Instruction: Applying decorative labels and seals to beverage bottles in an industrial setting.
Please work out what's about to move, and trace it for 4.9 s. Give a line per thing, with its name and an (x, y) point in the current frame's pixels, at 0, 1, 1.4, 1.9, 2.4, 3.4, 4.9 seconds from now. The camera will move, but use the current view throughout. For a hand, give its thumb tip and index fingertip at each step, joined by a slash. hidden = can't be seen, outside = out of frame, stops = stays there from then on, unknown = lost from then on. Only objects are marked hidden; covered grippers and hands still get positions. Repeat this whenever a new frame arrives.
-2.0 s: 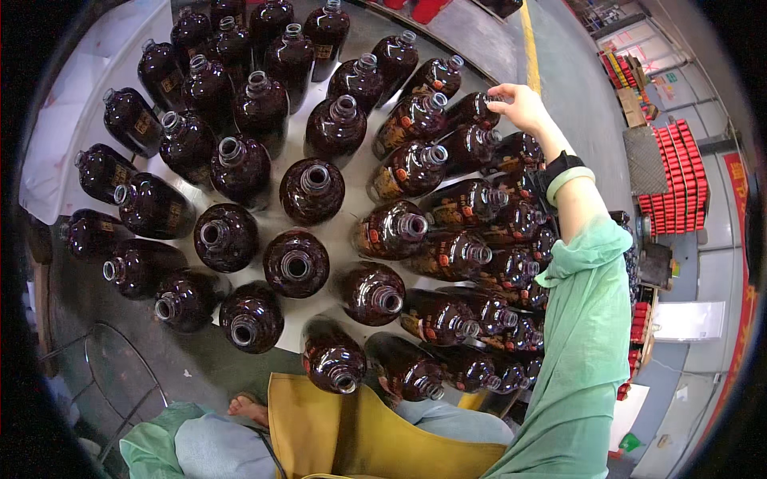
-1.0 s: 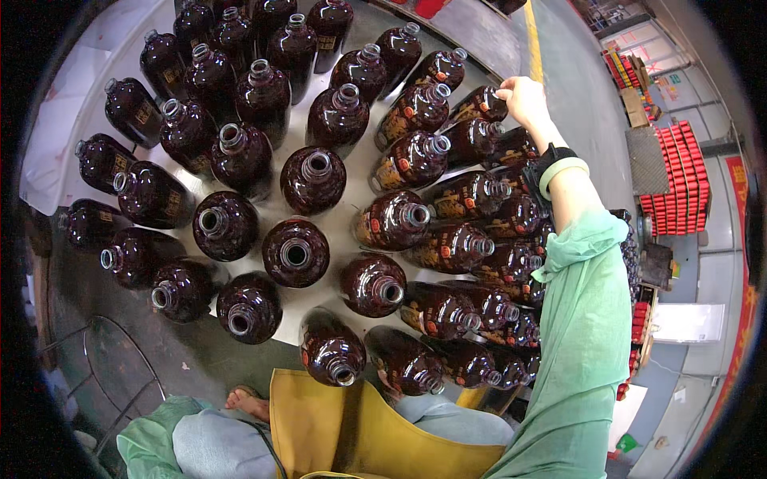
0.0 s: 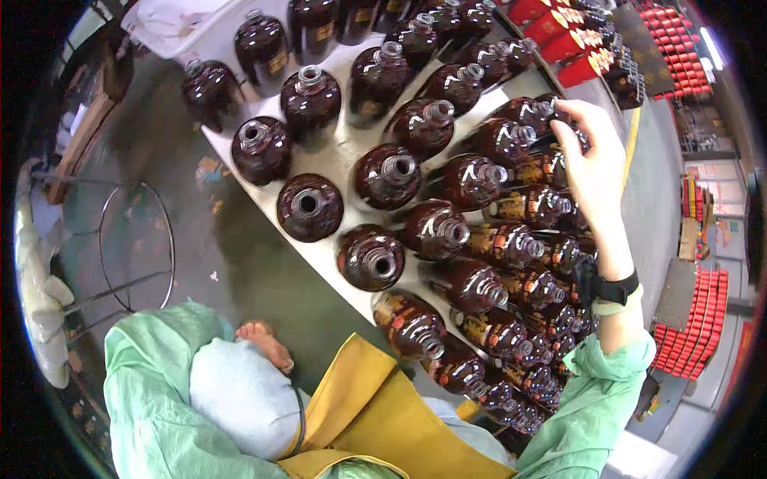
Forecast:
dark brown labeled bottle: (312, 105) (312, 105) (312, 105) (312, 105) (312, 105) (325, 98) (325, 111)
left hand: (291, 425)/(283, 409) (272, 204)/(235, 162) (295, 182)/(263, 121) (284, 179)/(254, 125) (285, 191)/(242, 131) (283, 200)/(244, 147) (233, 240)/(217, 212)
right hand: (562, 131)/(567, 111) (339, 202)/(319, 179) (348, 195)/(331, 169) (320, 212)/(297, 195) (303, 98)/(323, 68) (352, 70)/(327, 60) (469, 122)/(446, 108)

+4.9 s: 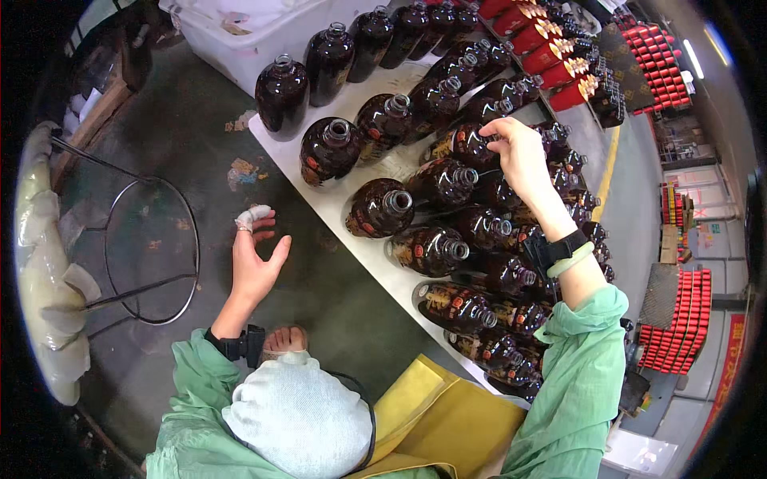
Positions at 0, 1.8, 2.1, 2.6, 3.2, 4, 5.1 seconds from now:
right hand: (502, 144)/(487, 133) outside outside outside unknown

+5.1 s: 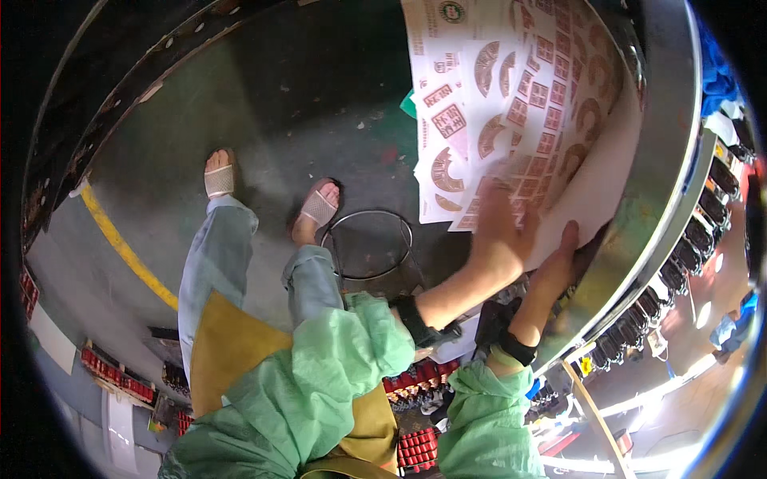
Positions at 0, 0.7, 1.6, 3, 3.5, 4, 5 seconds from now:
decal sheet with square red seals: (539, 120) (547, 113) (511, 196) hidden hidden hidden hidden
decal sheets with large gold characters: (593, 186) (576, 197) (570, 171) hidden hidden hidden hidden
left hand: (530, 205)/(525, 165) (542, 188)/(530, 168) (495, 212)/(487, 167) unknown
right hand: (577, 222)/(589, 216) (563, 217)/(566, 211) (553, 206)/(556, 202) unknown

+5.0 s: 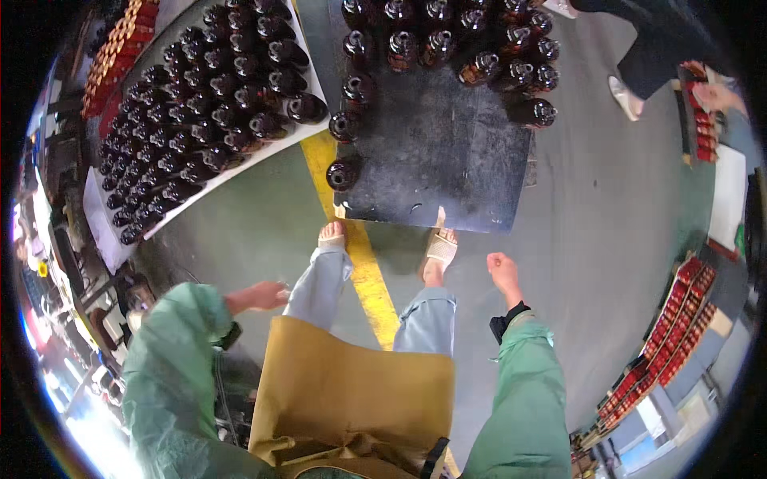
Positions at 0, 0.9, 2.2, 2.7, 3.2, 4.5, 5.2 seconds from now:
black board loaded with bottles: (437, 90) (437, 90) (435, 80) (438, 78) (439, 77) (312, 80) (232, 99)
left hand: (286, 301)/(285, 290) (326, 223)/(320, 214) (340, 212)/(335, 217) (338, 209)/(333, 216) (332, 205)/(332, 214) (198, 183)/(197, 185) (145, 177)/(148, 179)
right hand: (489, 258)/(489, 258) (515, 204)/(519, 208) (513, 206)/(524, 204) (513, 209)/(519, 216) (515, 220)/(523, 218) (413, 277)/(407, 291) (333, 291)/(334, 293)

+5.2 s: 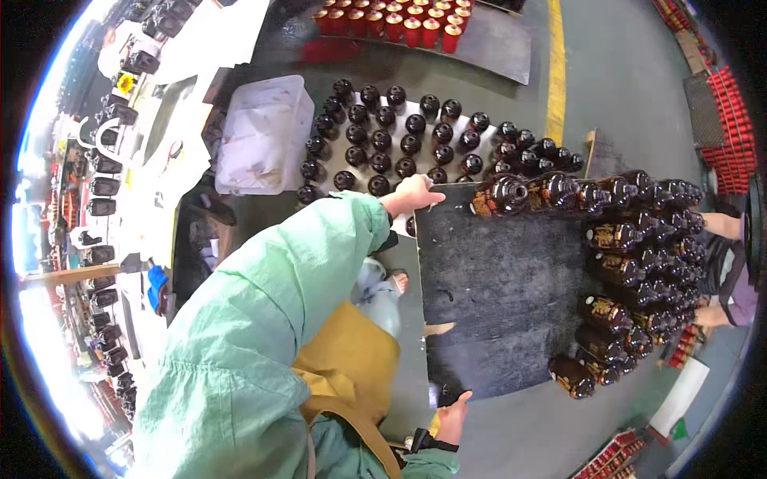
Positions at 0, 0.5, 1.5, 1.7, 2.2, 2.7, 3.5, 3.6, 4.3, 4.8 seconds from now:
black board loaded with bottles: (563, 269) (548, 275) (537, 237) (535, 234) (533, 241) (525, 241) (533, 244) (528, 241) (546, 218) (532, 211)
left hand: (442, 201)/(426, 193) (426, 174)/(410, 174) (425, 123)/(417, 125) (429, 121)/(421, 122) (428, 128)/(422, 127) (428, 124)/(424, 125) (429, 126)/(423, 125) (425, 122)/(423, 123) (411, 103)/(402, 101) (421, 98)/(413, 101)
right hand: (469, 394)/(454, 391) (444, 393)/(427, 390) (401, 360)/(383, 362) (399, 354)/(379, 353) (396, 351)/(378, 356) (403, 358)/(385, 355) (402, 353)/(385, 354) (402, 352)/(381, 350) (403, 316)/(383, 319) (399, 309)/(392, 315)

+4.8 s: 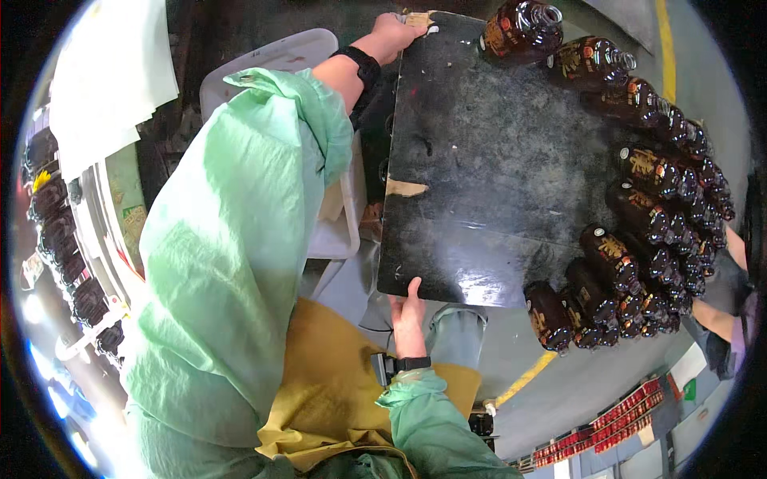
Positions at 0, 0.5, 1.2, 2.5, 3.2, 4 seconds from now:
black board loaded with bottles: (563, 174) (567, 176) (558, 184) (603, 223) stops
translucent white plastic bin: (330, 186) (330, 186) (330, 186) (296, 163) (297, 153) (297, 153)
dark brown labeled bottle: (548, 316) (548, 316) (548, 316) (548, 316) (549, 323) (618, 161)
left hand: (431, 29)/(418, 27) (429, 30)/(416, 29) (431, 32)/(423, 28) (382, 219)/(363, 214) (538, 347)/(541, 342) (628, 186)/(637, 176)
right hand: (418, 279)/(413, 275) (416, 280)/(413, 280) (418, 280)/(410, 283) (480, 369)/(473, 372) (580, 371)/(584, 364) (575, 367)/(579, 361)

